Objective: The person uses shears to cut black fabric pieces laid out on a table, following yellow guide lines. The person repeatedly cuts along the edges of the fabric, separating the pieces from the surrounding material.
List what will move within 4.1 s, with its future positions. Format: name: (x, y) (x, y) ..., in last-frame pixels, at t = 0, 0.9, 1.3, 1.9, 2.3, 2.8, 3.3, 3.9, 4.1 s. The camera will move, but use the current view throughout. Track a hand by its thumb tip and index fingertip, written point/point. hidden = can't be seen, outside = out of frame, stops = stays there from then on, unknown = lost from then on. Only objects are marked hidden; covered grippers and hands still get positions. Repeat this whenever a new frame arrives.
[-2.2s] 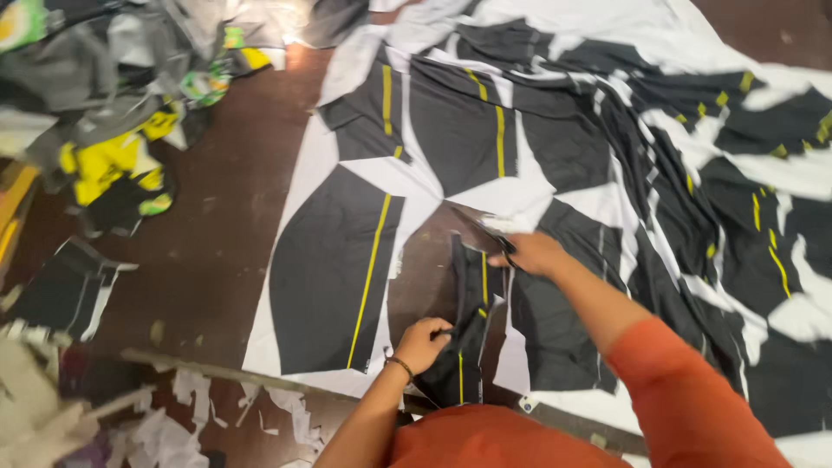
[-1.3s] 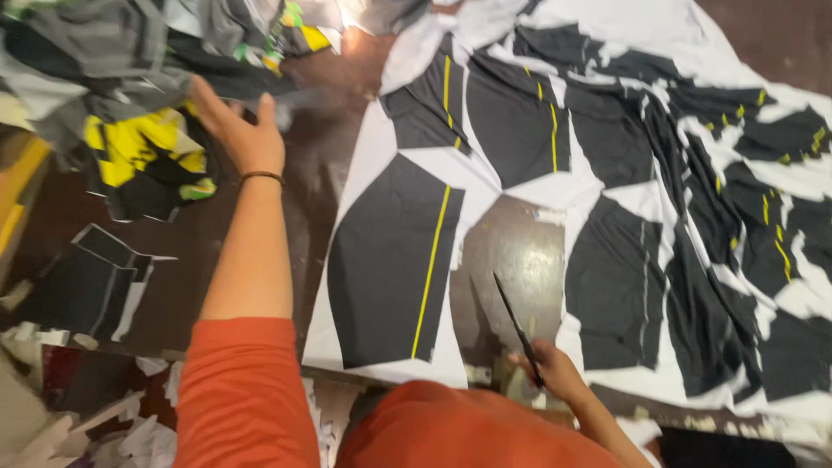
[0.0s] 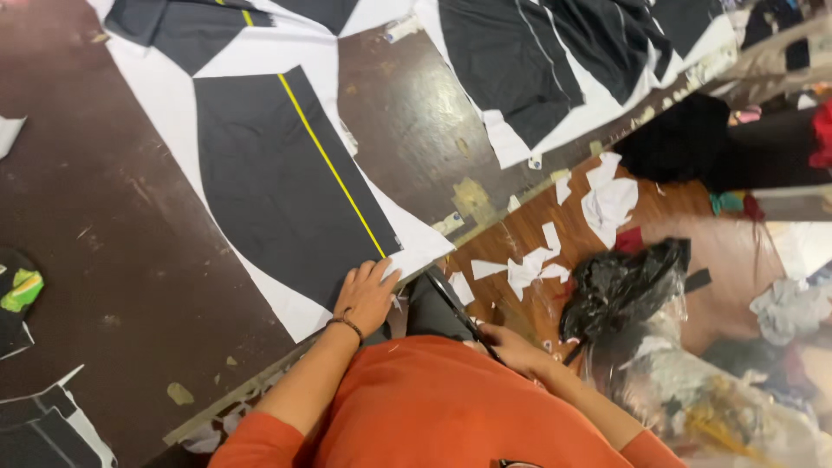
black-handled shears: (464, 319) (479, 309) (456, 313) (444, 310) (435, 299) (430, 293) (420, 280) (412, 262) (407, 254)
left hand: (391, 298)/(397, 273) (399, 306)/(403, 276) (398, 308)/(405, 275) (401, 308)/(407, 277) (401, 310)/(408, 278) (397, 313)/(407, 280) (390, 318)/(400, 288) stops
right hand: (456, 344)/(467, 348) (477, 330)/(494, 335) (453, 340)/(466, 344) (438, 338)/(457, 340) (433, 335)/(449, 331) (422, 320)/(438, 318) (403, 297)/(425, 302) (402, 285)/(424, 289) (398, 284)/(416, 280)

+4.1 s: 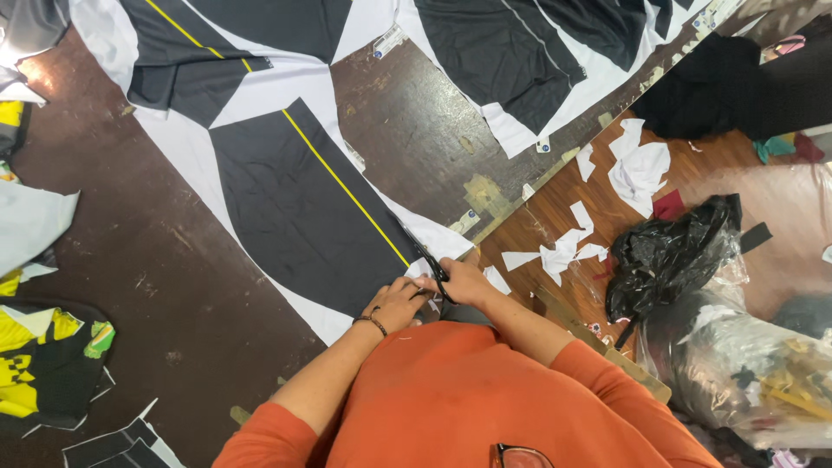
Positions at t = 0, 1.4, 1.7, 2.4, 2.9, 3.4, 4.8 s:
black-handled shears: (429, 259) (409, 238) (444, 214) (480, 241) (475, 243) (466, 240) (418, 267)
hooked white fabric scrap: (442, 239) (442, 239) (436, 224) (453, 224) stops
left hand: (420, 325)/(427, 297) (412, 323)/(422, 301) (420, 318)/(426, 299) (468, 290)/(447, 279) (470, 292)/(449, 278) (466, 288)/(441, 273) (458, 280)/(442, 275)
right hand: (425, 288)/(442, 282) (387, 254)/(419, 255) (420, 230)/(441, 242) (498, 259)/(501, 241) (491, 263)/(497, 241) (485, 257)/(490, 236) (445, 267)/(440, 243)

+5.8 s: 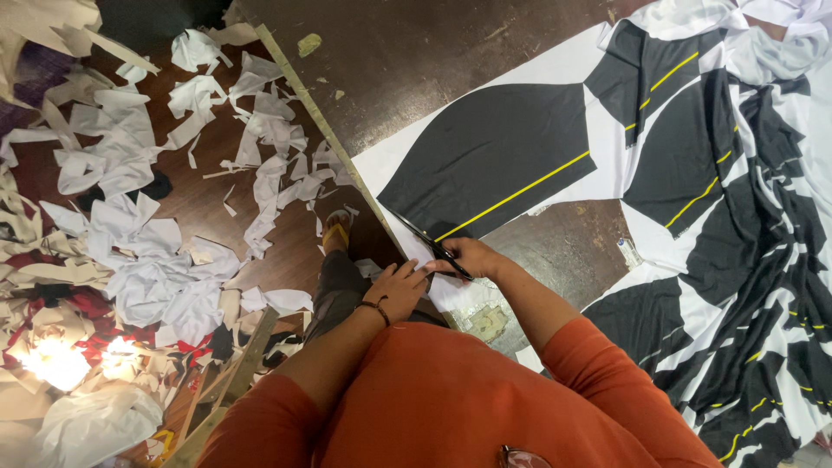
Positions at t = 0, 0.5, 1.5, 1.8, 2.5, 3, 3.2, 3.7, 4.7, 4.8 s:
black-handled shears: (433, 246) (427, 248) (358, 237) (355, 239) (361, 224) (366, 207) (369, 202) (381, 183) (392, 152) (397, 147)
narrow white fabric strip: (408, 241) (391, 239) hidden hidden hidden hidden hidden hidden hidden hidden
left hand: (425, 293)/(428, 282) (388, 273)/(375, 264) (343, 200)/(373, 190) (347, 199)/(372, 189) (337, 195)/(365, 186) (334, 191)/(362, 183) (334, 191)/(361, 182) (330, 192)/(359, 184) (318, 183)/(345, 175) (316, 182)/(344, 174)
right hand: (428, 269)/(448, 266) (417, 274)/(438, 277) (327, 237)/(327, 259) (324, 240)/(322, 267) (334, 221)/(335, 248) (345, 198)/(346, 225) (347, 197)/(348, 223) (362, 176)/(358, 200) (377, 140)/(369, 166) (379, 140)/(369, 164)

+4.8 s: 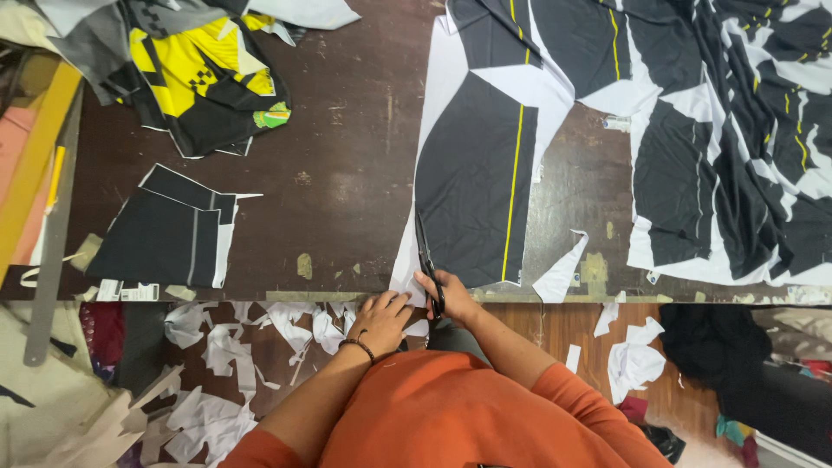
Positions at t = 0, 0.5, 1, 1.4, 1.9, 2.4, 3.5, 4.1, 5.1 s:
black-handled shears: (426, 261) (421, 242) (473, 264) (556, 250) (538, 236) (530, 244) (538, 211) (537, 199) (547, 166)
pointed white fabric scrap: (407, 265) (407, 265) (330, 249) (351, 242) stops
left hand: (403, 336)/(410, 310) (397, 332)/(402, 306) (367, 275)/(358, 259) (500, 222)/(501, 192) (534, 205)/(544, 170) (532, 205)/(542, 171) (530, 205)/(542, 171) (524, 206)/(539, 170) (530, 202)/(539, 170)
right hand: (415, 273)/(423, 290) (412, 248)/(415, 266) (457, 284)/(469, 296) (542, 246)/(545, 271) (526, 237)/(534, 262) (520, 243)/(528, 268) (528, 211)/(535, 235) (535, 219)/(539, 217) (547, 180)/(545, 183)

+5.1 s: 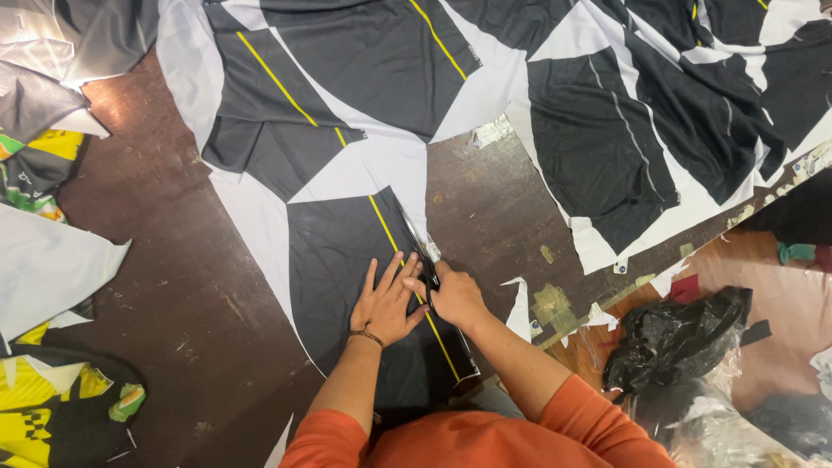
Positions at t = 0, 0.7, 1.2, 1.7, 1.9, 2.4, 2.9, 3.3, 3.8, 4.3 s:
black-handled shears: (425, 263) (444, 230) (430, 241) (434, 234) (456, 190) (434, 152) (439, 155) (440, 174) (431, 189) (413, 193)
left hand: (430, 307)/(422, 264) (432, 307)/(420, 262) (402, 225)/(392, 199) (405, 225)/(396, 198) (405, 224)/(398, 197) (403, 223)/(397, 194) (402, 223)/(397, 195) (403, 223)/(398, 196) (401, 225)/(398, 200) (402, 227)/(397, 208)
right hand: (429, 290)/(434, 278) (447, 245)/(463, 256) (419, 268)/(438, 275) (429, 261)/(443, 266) (464, 212)/(476, 208) (468, 166)/(469, 143) (468, 174)/(470, 151) (457, 199)/(475, 176) (447, 215)/(466, 191) (429, 218)/(447, 192)

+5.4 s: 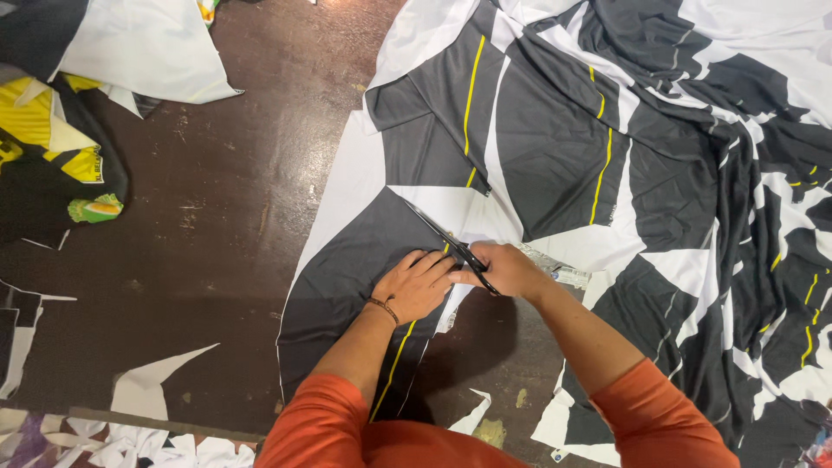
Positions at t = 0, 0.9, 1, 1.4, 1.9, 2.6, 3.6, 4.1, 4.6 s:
black-handled shears: (459, 248) (446, 232) (449, 232) (462, 249) (476, 251) (450, 302) (291, 463) (302, 413) (297, 456)
curved black panel with yellow stripe: (364, 303) (364, 303) (364, 303) (358, 310) (355, 326) (366, 317) (392, 349) stops
left hand: (447, 285)/(457, 271) (446, 281)/(455, 267) (448, 289)/(454, 268) (451, 315)/(454, 275) (397, 277)/(390, 252) (316, 373)/(312, 342) (285, 340)/(294, 334) (313, 336)/(311, 310) (301, 340)/(311, 328)
right hand: (454, 278)/(481, 274) (442, 262)/(473, 257) (442, 262)/(471, 260) (464, 285)/(491, 283) (488, 289)/(509, 280) (448, 324)/(455, 309) outside (277, 427)/(282, 443) outside

